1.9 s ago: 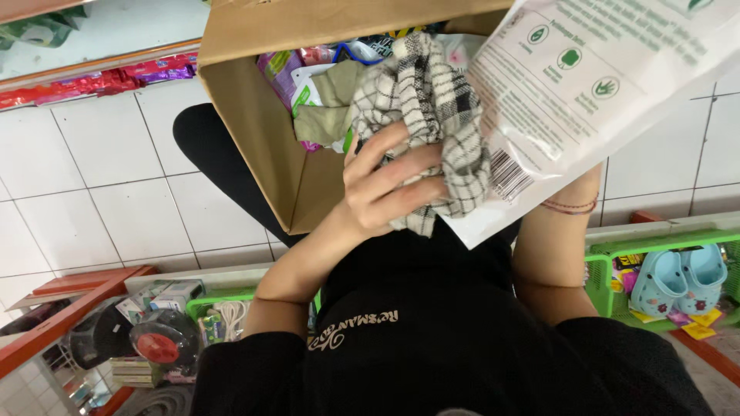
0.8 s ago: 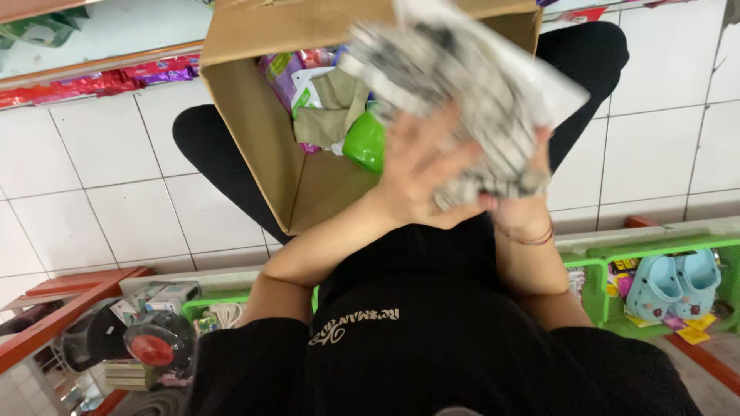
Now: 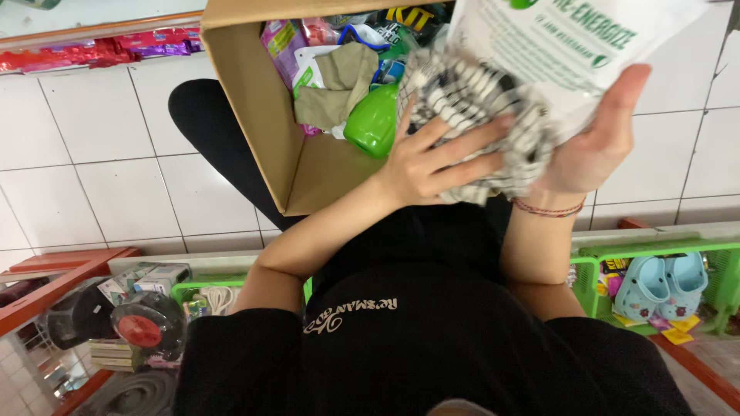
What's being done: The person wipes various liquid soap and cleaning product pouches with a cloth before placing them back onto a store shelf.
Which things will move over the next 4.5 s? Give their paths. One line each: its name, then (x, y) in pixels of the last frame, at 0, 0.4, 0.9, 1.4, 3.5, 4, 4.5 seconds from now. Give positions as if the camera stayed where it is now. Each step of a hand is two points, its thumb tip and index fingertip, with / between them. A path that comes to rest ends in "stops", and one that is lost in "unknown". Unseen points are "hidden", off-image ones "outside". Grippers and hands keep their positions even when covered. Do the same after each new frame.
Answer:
orange and white Dettol pouch: (555, 55) (628, 78) (543, 60) outside outside outside outside
black and white checkered cloth: (476, 121) (424, 113) (411, 102) stops
left hand: (482, 179)/(496, 155) (445, 167)/(453, 122) (497, 151)/(496, 73) (444, 145)/(412, 3) unknown
right hand: (641, 92)/(598, 53) outside/(727, 35) (636, 208)/(648, 28) (476, 88)/outside outside unknown

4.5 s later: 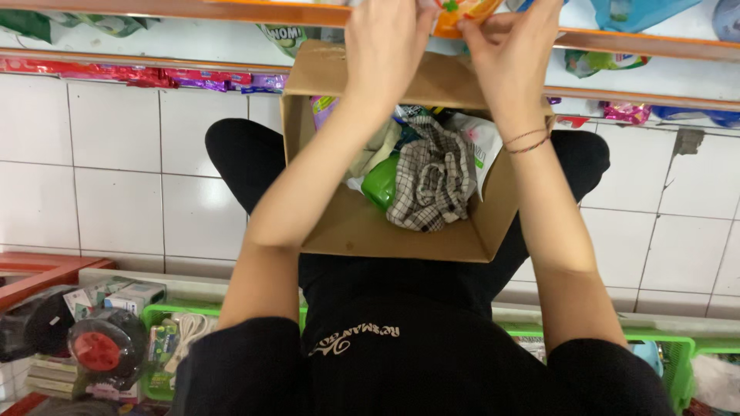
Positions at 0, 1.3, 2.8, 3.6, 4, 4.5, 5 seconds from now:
orange and white Dettol pouch: (457, 14) hidden hidden hidden hidden outside outside
teal KIT Wash & Glow pouch: hidden hidden (411, 184) (436, 158) (481, 169) (647, 138) (717, 55)
left hand: (434, 10)/(412, 3) (422, 97)/(405, 104) (384, 158)/(377, 172) (418, 92)/(417, 101) (524, 162)/(524, 95) (608, 217)/(668, 111) (682, 68)/outside

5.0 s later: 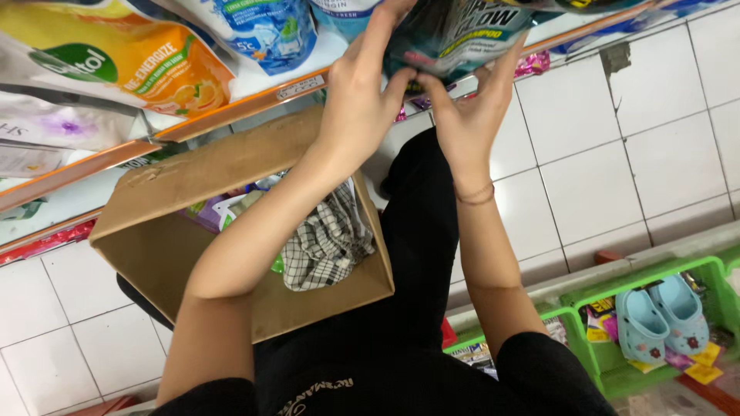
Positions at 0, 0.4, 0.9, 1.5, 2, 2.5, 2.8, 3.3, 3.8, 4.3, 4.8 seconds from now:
black and white checkered cloth: (326, 240) (326, 240) (326, 240) (326, 240) (331, 232) (332, 249) (298, 253) (304, 253) (281, 275) stops
teal KIT Wash & Glow pouch: (462, 29) (451, 1) outside (426, 9) hidden hidden hidden hidden hidden hidden hidden
blue KIT Motor Shampoo pouch: (274, 183) (274, 183) (274, 183) (274, 183) (274, 183) (274, 183) (268, 179) (278, 181) (250, 244) (313, 239) (310, 231)
olive green cloth: (247, 222) (247, 222) (247, 222) (247, 222) (247, 222) (247, 222) (247, 222) (270, 218) (194, 251) (234, 252) (214, 228)
left hand: (406, 69)/(394, 2) (405, 20)/outside (396, 18)/outside (386, 88)/(366, 26) (335, 247)/(340, 213) (329, 280)/(341, 261) (293, 201)/(299, 191) (270, 192)/(267, 185) (256, 269)/(254, 264) (238, 288)/(233, 254) (217, 256)/(186, 223)
right hand: (420, 74)/(510, 20) (428, 22)/outside (430, 3)/outside (405, 21)/outside (391, 159)/(409, 134) (344, 220)/(339, 207) (316, 242)/(308, 222) (322, 243)/(316, 224) (310, 212)/(286, 236) (306, 236)/(300, 223) (337, 212)/(313, 203)

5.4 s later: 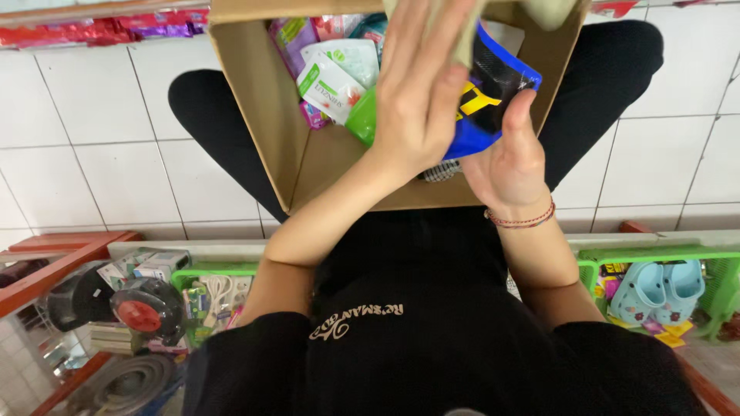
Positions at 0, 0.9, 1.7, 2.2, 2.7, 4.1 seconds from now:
black and white checkered cloth: (442, 171) (442, 171) (442, 171) hidden hidden (442, 108)
blue KIT Motor Shampoo pouch: (486, 95) (573, 29) (589, 41) (499, 77) (517, 67) (638, 88)
olive green cloth: (462, 29) (512, 111) (484, 111) (493, 165) (495, 112) (400, 56)
left hand: (466, 82)/(469, 23) (466, 155)/(487, 147) (451, 177)/(479, 155) (461, 164)/(508, 161) (468, 143)/(478, 120) (443, 162)/(460, 97)
right hand: (532, 88)/(478, 48) (695, 39)/outside (583, 63)/(552, 15) (558, 77)/(469, 76) (567, 87)/(491, 61) outside/(700, 35)

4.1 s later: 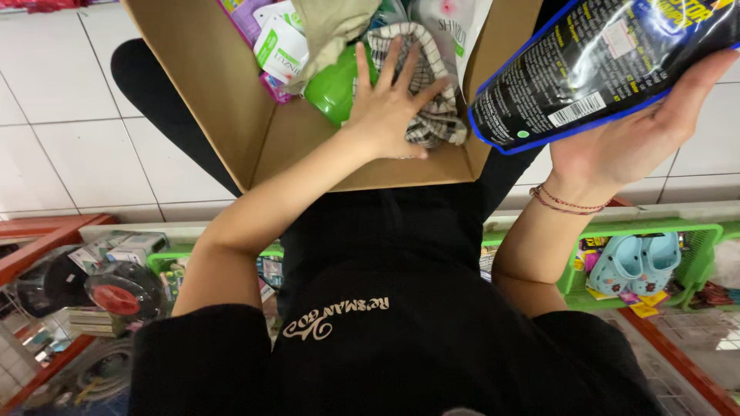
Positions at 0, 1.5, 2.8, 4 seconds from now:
black and white checkered cloth: (419, 87) (406, 130) (428, 119) (414, 34)
blue KIT Motor Shampoo pouch: (607, 69) (538, 60) (519, 24) (444, 101)
left hand: (420, 145)/(437, 75) (418, 184)/(436, 145) (452, 173)/(477, 162) (447, 50)/outside
right hand: (739, 56)/(683, 8) (649, 46)/outside (579, 54)/outside (460, 112)/(444, 125)

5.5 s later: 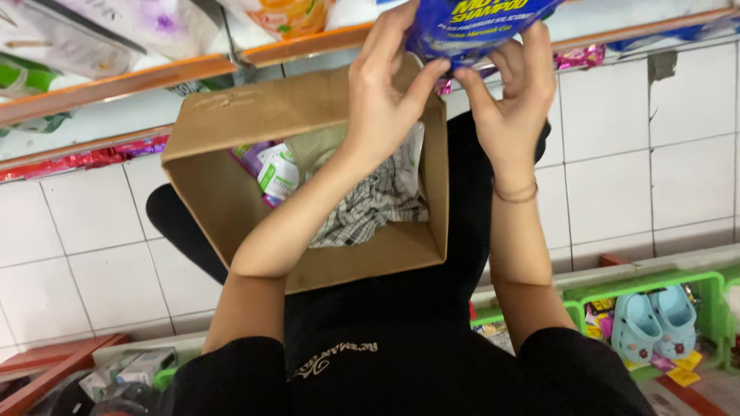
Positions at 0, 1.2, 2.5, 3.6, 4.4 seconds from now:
blue KIT Motor Shampoo pouch: (476, 21) outside hidden hidden hidden
small white and green Shinzui pouches: (277, 171) (277, 171) (277, 171) (276, 187) (271, 206)
left hand: (439, 66)/(418, 8) outside (324, 224)/(330, 198) (274, 215)/(248, 191) (277, 233)/(223, 191)
right hand: (457, 70)/(516, 9) outside (275, 188)/(260, 173) (274, 176)/(275, 172) (253, 184)/(253, 186)

